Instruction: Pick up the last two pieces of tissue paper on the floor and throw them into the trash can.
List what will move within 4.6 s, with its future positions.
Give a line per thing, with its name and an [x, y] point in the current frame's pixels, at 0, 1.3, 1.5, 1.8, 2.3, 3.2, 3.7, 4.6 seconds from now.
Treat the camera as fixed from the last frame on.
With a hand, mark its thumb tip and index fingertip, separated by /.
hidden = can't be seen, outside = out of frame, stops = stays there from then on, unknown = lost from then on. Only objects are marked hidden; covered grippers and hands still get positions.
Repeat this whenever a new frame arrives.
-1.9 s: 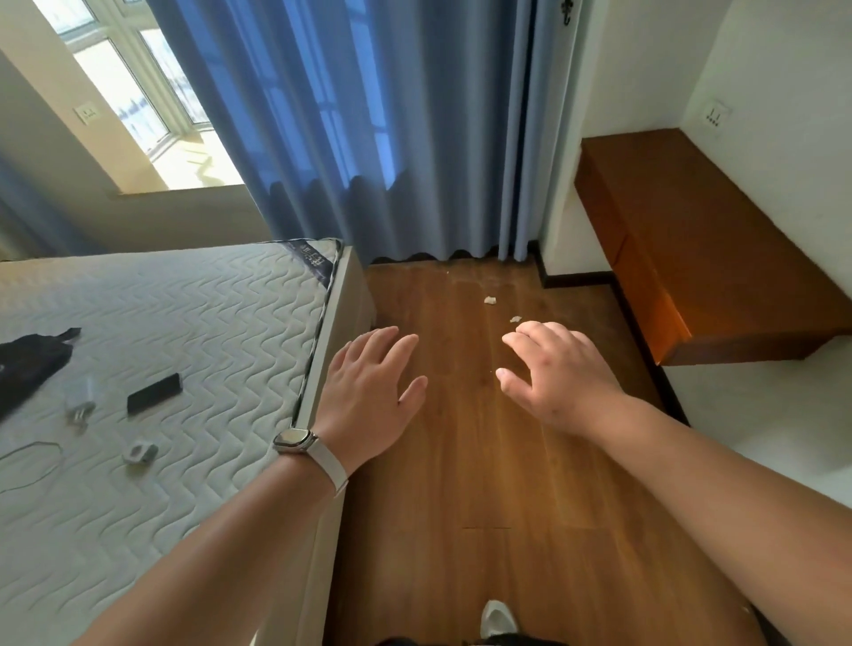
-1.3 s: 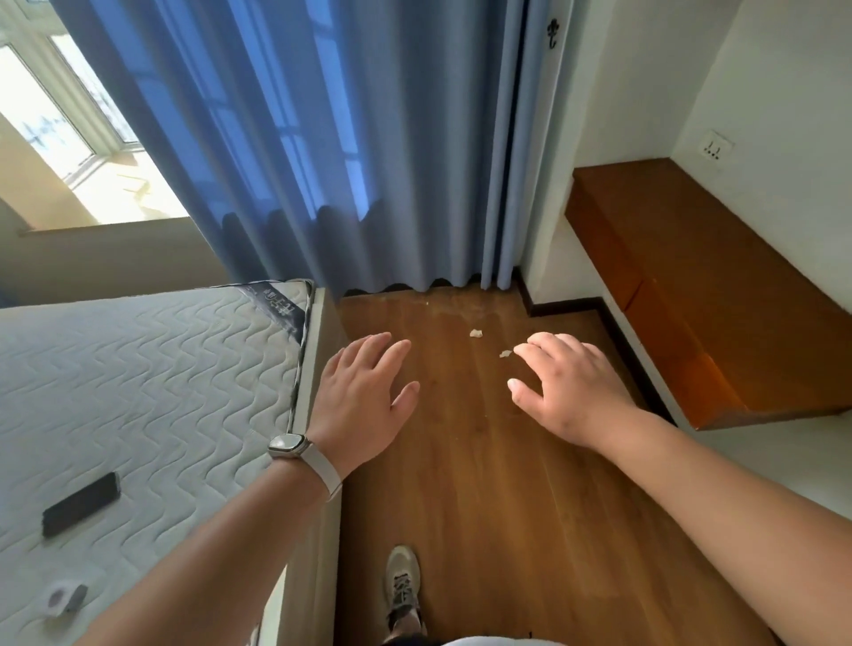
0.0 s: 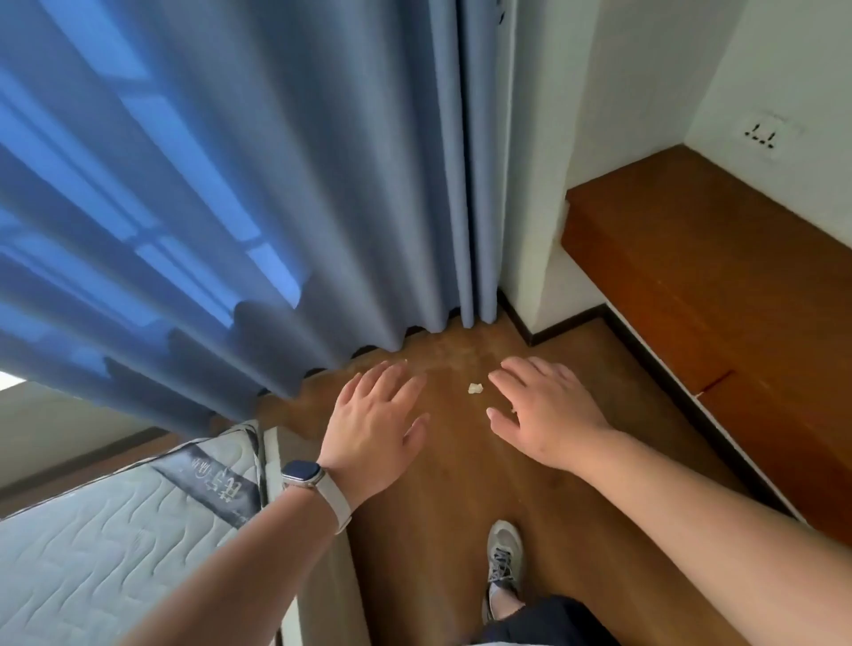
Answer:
folded white tissue piece: [475, 388] [475, 388] [475, 388] [475, 388] [479, 388] [493, 367] [518, 321] [632, 188]
small crumpled white tissue piece: [517, 406] [517, 406] [517, 406] [517, 406] [514, 408] [526, 383] [569, 343] [716, 250]
left hand: [423, 416]/[420, 378] [462, 311]/[467, 300] [464, 345]/[468, 336] [474, 378]/[477, 372] [478, 391]/[479, 384] [490, 366]/[493, 363] [518, 322]/[520, 319] [633, 193]/[637, 184]
right hand: [489, 408]/[491, 376] [498, 317]/[510, 313] [501, 363]/[512, 353] [511, 393]/[516, 381] [511, 409]/[513, 402] [522, 379]/[521, 380] [560, 339]/[560, 337] [705, 237]/[703, 236]

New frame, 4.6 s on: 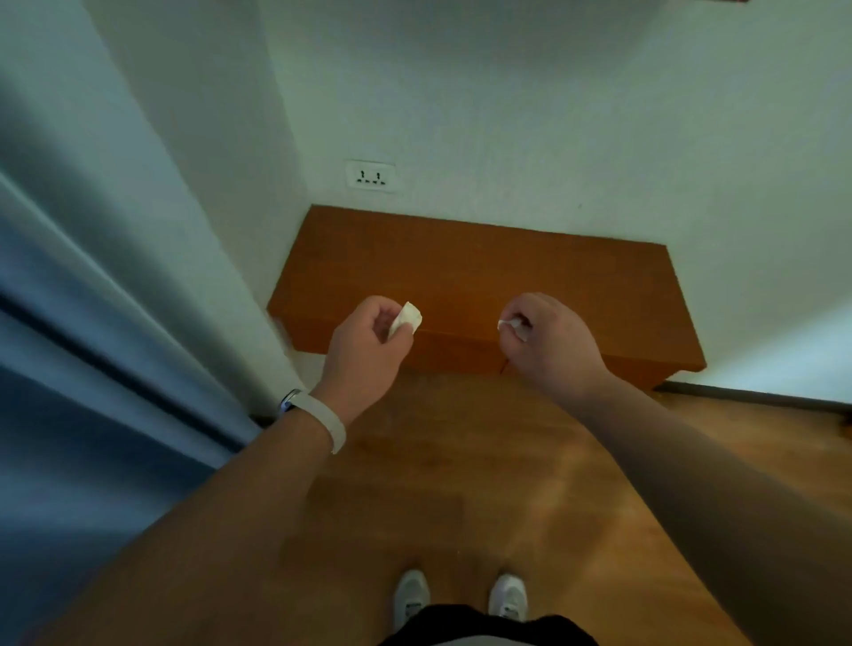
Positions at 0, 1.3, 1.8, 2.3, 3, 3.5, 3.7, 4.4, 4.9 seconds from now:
folded white tissue piece: [406, 318] outside outside outside outside outside outside outside outside
small crumpled white tissue piece: [514, 325] outside outside outside outside outside outside outside outside
left hand: [411, 322]/[405, 311] outside outside outside outside outside outside outside outside
right hand: [504, 323]/[500, 323] outside outside outside outside outside outside outside outside

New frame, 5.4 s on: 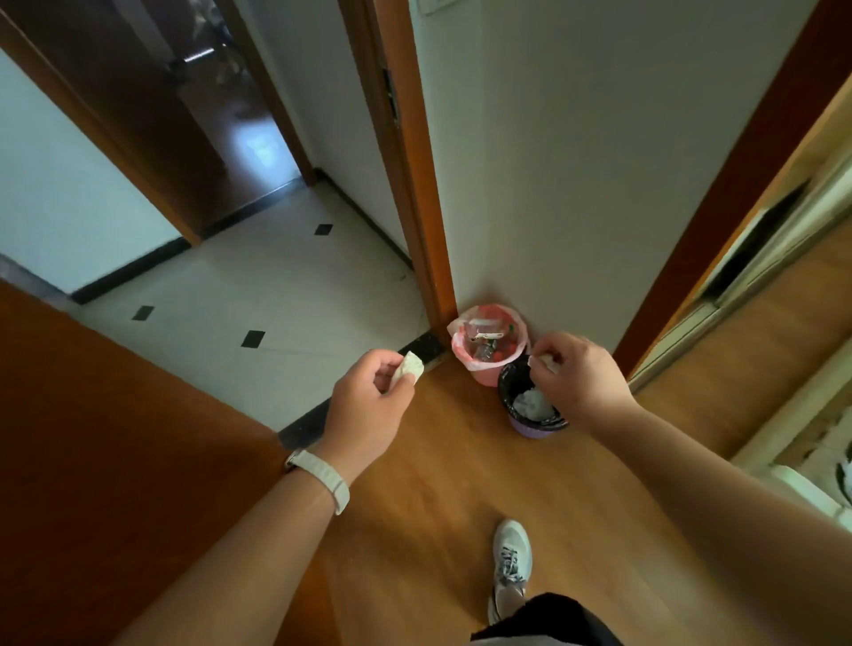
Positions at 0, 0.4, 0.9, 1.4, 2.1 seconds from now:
folded white tissue piece: [410, 366] [477, 288] [515, 258] [495, 259] [523, 362]
small crumpled white tissue piece: [549, 362] [594, 302] [624, 304] [571, 299] [549, 382]
left hand: [412, 371]/[405, 359] [476, 293]/[478, 286] [513, 261]/[513, 256] [497, 260]/[495, 259] [523, 362]/[524, 359]
right hand: [534, 360]/[534, 359] [588, 301]/[587, 301] [613, 302]/[613, 299] [564, 298]/[564, 294] [548, 380]/[547, 379]

